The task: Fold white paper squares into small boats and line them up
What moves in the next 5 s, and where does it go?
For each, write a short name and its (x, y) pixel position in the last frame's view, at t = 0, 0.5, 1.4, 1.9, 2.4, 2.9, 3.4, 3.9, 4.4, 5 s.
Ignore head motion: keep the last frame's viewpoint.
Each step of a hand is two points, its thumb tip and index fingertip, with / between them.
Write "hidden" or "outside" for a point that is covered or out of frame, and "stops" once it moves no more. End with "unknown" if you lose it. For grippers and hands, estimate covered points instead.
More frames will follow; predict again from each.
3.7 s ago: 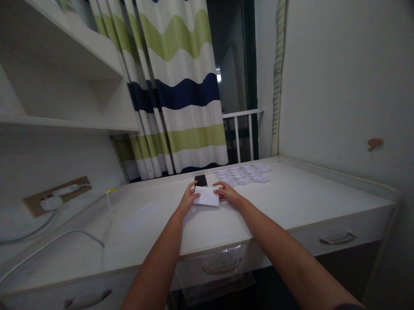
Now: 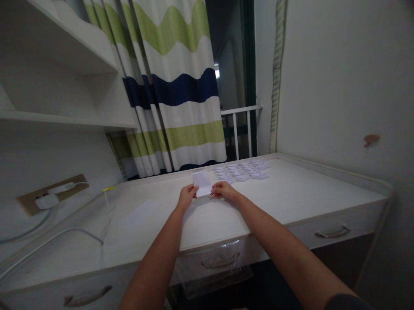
white folded paper: (202, 184) (203, 184) (206, 188) (207, 190) (207, 191) stops
left hand: (200, 187)/(200, 188) (201, 187)/(199, 190) (204, 190)/(202, 194) (205, 191)/(203, 194) (206, 193)/(201, 198) stops
right hand: (211, 192)/(212, 190) (210, 193)/(212, 190) (211, 189)/(213, 188) (210, 188)/(213, 188) (211, 188)/(212, 187) (211, 188)/(214, 187) (211, 186)/(215, 185) (212, 184)/(215, 182) stops

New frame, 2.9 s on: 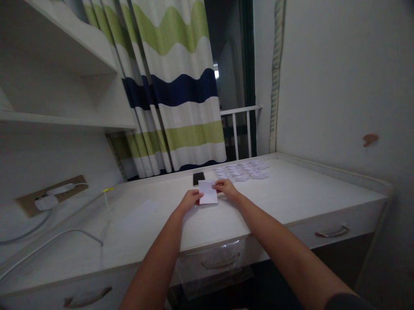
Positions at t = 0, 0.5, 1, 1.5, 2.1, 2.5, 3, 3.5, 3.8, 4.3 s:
left hand: (206, 194)/(202, 199) (206, 195)/(202, 199) (206, 195)/(203, 199) (206, 196)/(202, 200) (206, 196)/(202, 200) (205, 195)/(206, 194) (202, 191)/(202, 186) (202, 192)/(203, 186) (201, 192)/(203, 187) (199, 194)/(203, 190)
right hand: (211, 188)/(214, 187) (211, 186)/(215, 185) (212, 184)/(215, 182) (213, 184)/(214, 182) (214, 182)/(215, 181) (216, 180)/(215, 179) (211, 190)/(212, 187) stops

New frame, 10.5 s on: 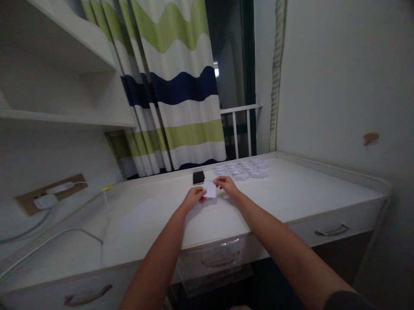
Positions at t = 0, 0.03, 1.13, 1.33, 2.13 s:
left hand: (209, 191)/(206, 195) (209, 191)/(206, 195) (207, 193)/(205, 187) (207, 191)/(206, 188) (208, 190)/(205, 184)

